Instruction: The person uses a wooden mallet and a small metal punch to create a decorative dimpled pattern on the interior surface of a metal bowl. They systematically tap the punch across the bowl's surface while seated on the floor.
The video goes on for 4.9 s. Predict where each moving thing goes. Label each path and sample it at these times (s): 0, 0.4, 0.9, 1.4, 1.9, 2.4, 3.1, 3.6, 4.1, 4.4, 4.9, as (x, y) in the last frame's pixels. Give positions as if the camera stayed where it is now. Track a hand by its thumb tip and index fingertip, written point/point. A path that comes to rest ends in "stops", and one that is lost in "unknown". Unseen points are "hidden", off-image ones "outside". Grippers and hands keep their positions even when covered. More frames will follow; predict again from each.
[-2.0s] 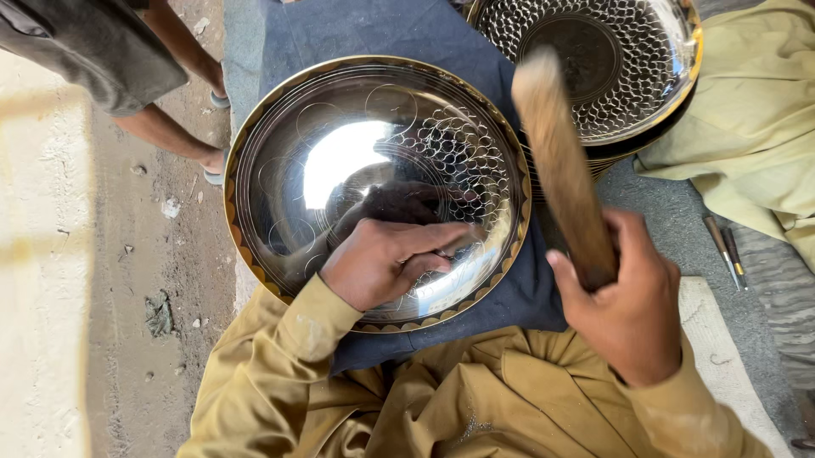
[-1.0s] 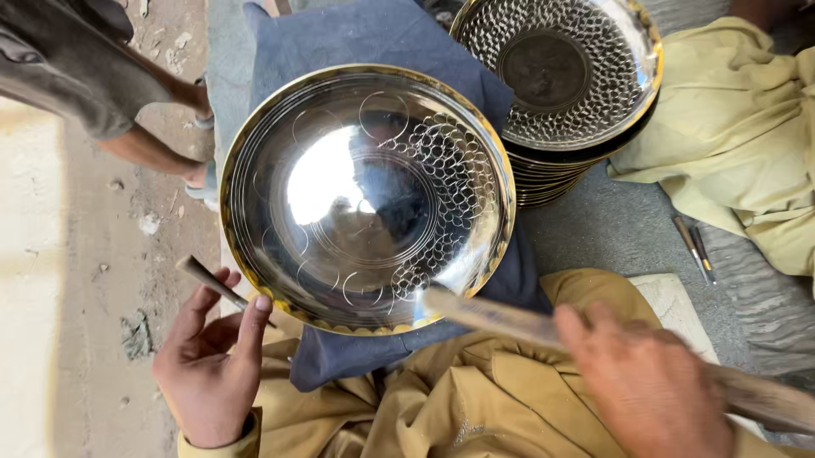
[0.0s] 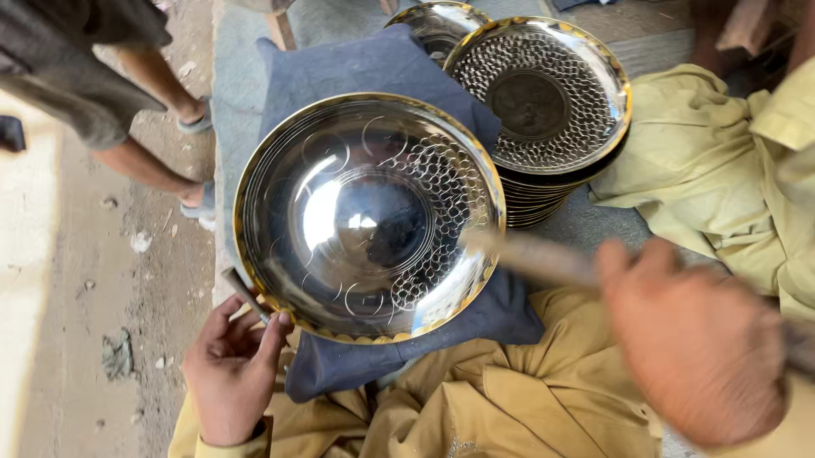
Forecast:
shiny gold-rimmed metal bowl, partly patterned: (369, 218) (373, 217) (377, 231) (393, 204) (385, 213) (383, 215) (375, 212) (379, 208) (375, 217) (377, 218) (377, 210)
wooden stick mallet: (643, 290) (576, 190) (480, 215) (520, 195) (561, 196) (567, 269) (543, 302) (522, 233) (518, 228) (468, 210) (510, 301)
small metal punch: (248, 296) (251, 289) (254, 293) (261, 279) (380, 234) (456, 250) (461, 279) (431, 245) (386, 247) (357, 248) (452, 282)
left hand: (280, 316)/(255, 289) (281, 316)/(258, 289) (284, 314)/(259, 279) (293, 298)/(262, 279) (398, 270)/(394, 220) (426, 262)/(460, 238) (429, 287)/(466, 270) (413, 266)/(427, 234) (384, 277)/(363, 268) (385, 257)/(371, 250) (419, 289)/(459, 272)
right hand: (632, 288)/(634, 284) (563, 195)/(564, 188) (485, 271)/(496, 246) (506, 243)/(518, 231) (525, 254)/(551, 242) (557, 328)/(585, 285) (505, 333)/(533, 324) (553, 301)/(557, 254) (487, 231)/(473, 216) (507, 215)/(495, 172) (510, 355)/(535, 327)

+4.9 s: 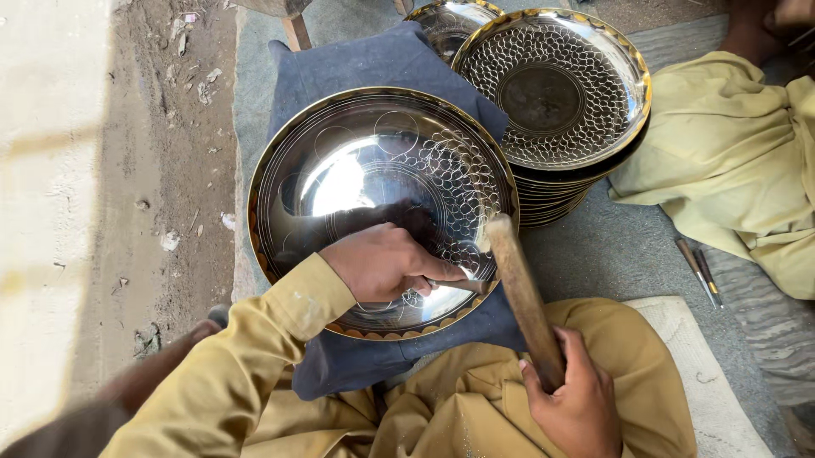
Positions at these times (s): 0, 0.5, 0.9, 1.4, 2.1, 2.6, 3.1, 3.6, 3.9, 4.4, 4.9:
shiny gold-rimmed metal bowl, partly patterned: (383, 212) (382, 213) (376, 208) (381, 209) (378, 206) (386, 202) (368, 205) (377, 202) stops
wooden stick mallet: (526, 303) (544, 282) (453, 232) (491, 237) (494, 296) (474, 226) (508, 232) (489, 228) (498, 273) (500, 312) (489, 256)
small metal punch: (461, 284) (443, 267) (374, 249) (422, 252) (438, 271) (409, 248) (357, 261) (388, 246) (422, 265) (444, 290) (387, 259)
left hand: (427, 291)/(468, 274) (412, 280)/(443, 252) (389, 267)/(377, 241) (413, 279)/(424, 241) (398, 281)/(442, 260) (405, 269)/(412, 234) (382, 280)/(360, 258) (401, 278)/(393, 239) (409, 285)/(427, 250) (407, 295)/(456, 283) (394, 283)/(392, 253)
right hand: (526, 359)/(552, 329) (532, 341)/(547, 306) (524, 263)/(506, 215) (539, 295)/(540, 239) (519, 341)/(539, 309) (533, 283)/(532, 246) (490, 227)/(471, 191) (552, 280)/(534, 215) (543, 329)/(547, 267) (492, 360)/(511, 334) (526, 280)/(508, 237)

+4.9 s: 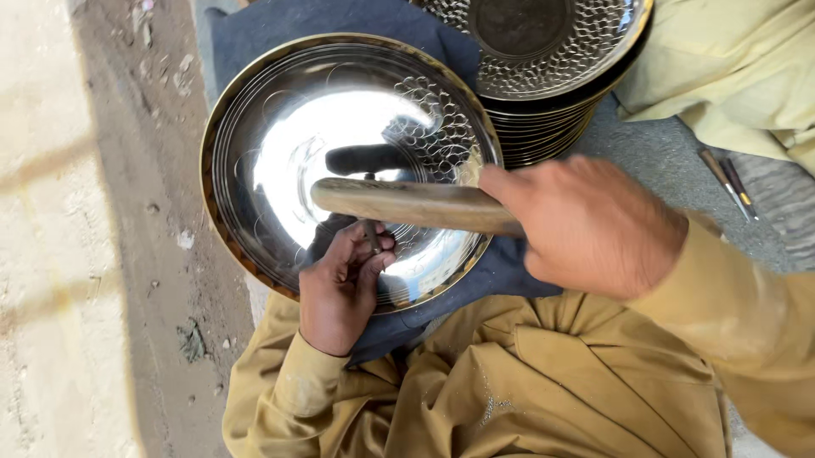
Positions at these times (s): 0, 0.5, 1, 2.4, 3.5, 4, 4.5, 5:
wooden stick mallet: (478, 211) (463, 174) (500, 201) (441, 177) (500, 178) (542, 254) (508, 207) (476, 165)
small metal punch: (372, 237) (364, 241) (386, 233) (368, 240) (409, 227) (447, 255) (432, 240) (361, 248)
left hand: (386, 260)/(376, 229) (385, 262)/(364, 232) (394, 258)/(381, 221) (383, 269)/(373, 236) (415, 261)/(404, 215) (429, 278)/(457, 239) (420, 271)/(428, 232) (387, 271)/(366, 241)
right hand: (524, 230)/(495, 185) (498, 196)/(462, 140) (573, 240)/(537, 187) (496, 219)/(472, 168) (553, 216)/(528, 147) (541, 307)/(551, 272) (551, 269)/(551, 227) (463, 186)/(422, 153)

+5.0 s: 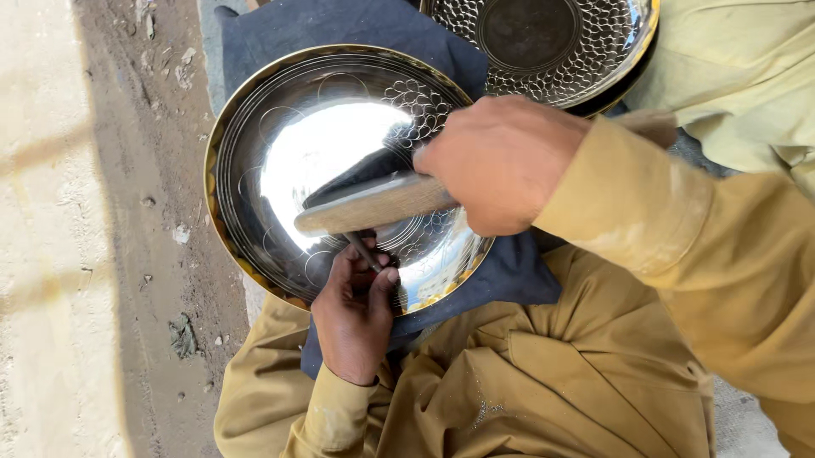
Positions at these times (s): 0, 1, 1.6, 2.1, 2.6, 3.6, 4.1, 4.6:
shiny gold-rimmed metal bowl, partly patterned: (352, 181) (359, 181) (358, 195) (363, 191) (367, 185) (357, 191) (361, 196) (364, 196)
wooden stick mallet: (484, 176) (522, 281) (499, 144) (467, 157) (490, 203) (449, 198) (487, 188) (512, 242)
small metal punch: (364, 252) (448, 264) (345, 252) (360, 253) (396, 237) (364, 247) (362, 260) (421, 255)
left hand: (389, 276)/(370, 245) (430, 289)/(452, 252) (375, 277)/(350, 237) (387, 272)/(362, 249) (404, 270)/(392, 227) (378, 272)/(360, 242) (390, 277)/(363, 262) (412, 284)/(414, 244)
right hand: (469, 196)/(429, 161) (548, 320)/(563, 294) (498, 227)/(518, 185) (507, 220)/(512, 158) (560, 251)/(529, 204) (492, 221)/(449, 178) (468, 196)/(438, 174) (540, 297)/(545, 246)

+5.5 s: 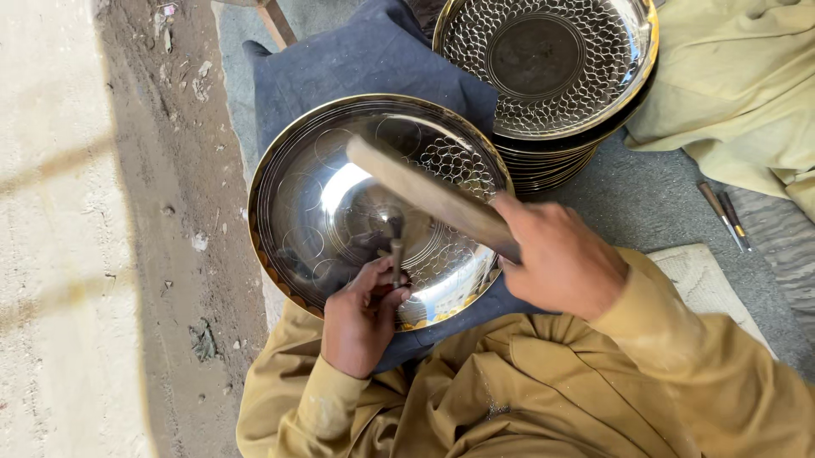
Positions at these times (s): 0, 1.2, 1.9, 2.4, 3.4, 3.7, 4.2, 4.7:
shiny gold-rimmed metal bowl, partly patterned: (381, 212) (374, 218) (375, 213) (380, 210) (364, 218) (362, 211) (367, 210) (369, 207)
wooden stick mallet: (452, 206) (440, 191) (504, 211) (538, 277) (439, 190) (466, 182) (492, 223) (546, 316)
small metal punch: (396, 262) (368, 277) (386, 266) (450, 276) (361, 284) (365, 281) (411, 256) (456, 302)
left hand: (403, 293)/(394, 259) (398, 290)/(367, 270) (408, 286)/(388, 258) (436, 302)/(454, 266) (394, 290)/(363, 282) (398, 287)/(364, 280) (416, 285)/(413, 252) (432, 316)/(458, 293)
right hand: (515, 266)/(492, 221) (452, 213)/(421, 171) (519, 222)/(477, 183) (542, 332)/(557, 302) (443, 210)/(418, 187) (432, 203)/(428, 189) (558, 263)/(523, 212) (528, 344)/(539, 315)

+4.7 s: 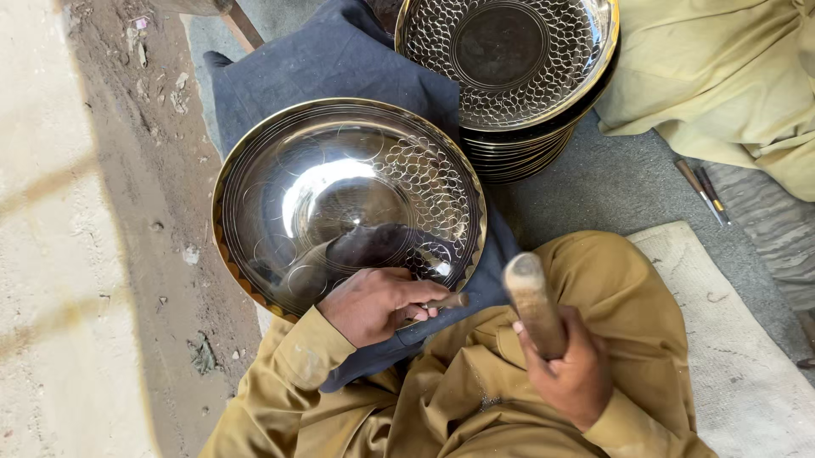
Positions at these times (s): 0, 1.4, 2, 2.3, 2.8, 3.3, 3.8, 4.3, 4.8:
wooden stick mallet: (537, 309) (460, 184) (503, 256) (508, 302) (455, 171) (514, 213) (543, 273) (543, 314) (552, 300)
small metal punch: (444, 303) (360, 282) (419, 265) (441, 291) (385, 256) (406, 251) (453, 265) (473, 304) (476, 298)
left hand: (421, 318)/(446, 293) (394, 294)/(362, 275) (416, 297)/(416, 258) (420, 314)/(446, 283) (410, 279)/(381, 246) (417, 277)/(403, 240) (428, 286)/(455, 255) (442, 312)/(474, 294) (438, 302)/(478, 292)
right hand: (521, 339)/(530, 309) (417, 204)/(418, 196) (551, 292)/(542, 237) (536, 339)/(553, 302) (516, 210)/(503, 163) (535, 229)/(500, 195) (556, 321)/(567, 292) (543, 334)/(559, 307) (544, 334)/(563, 305)

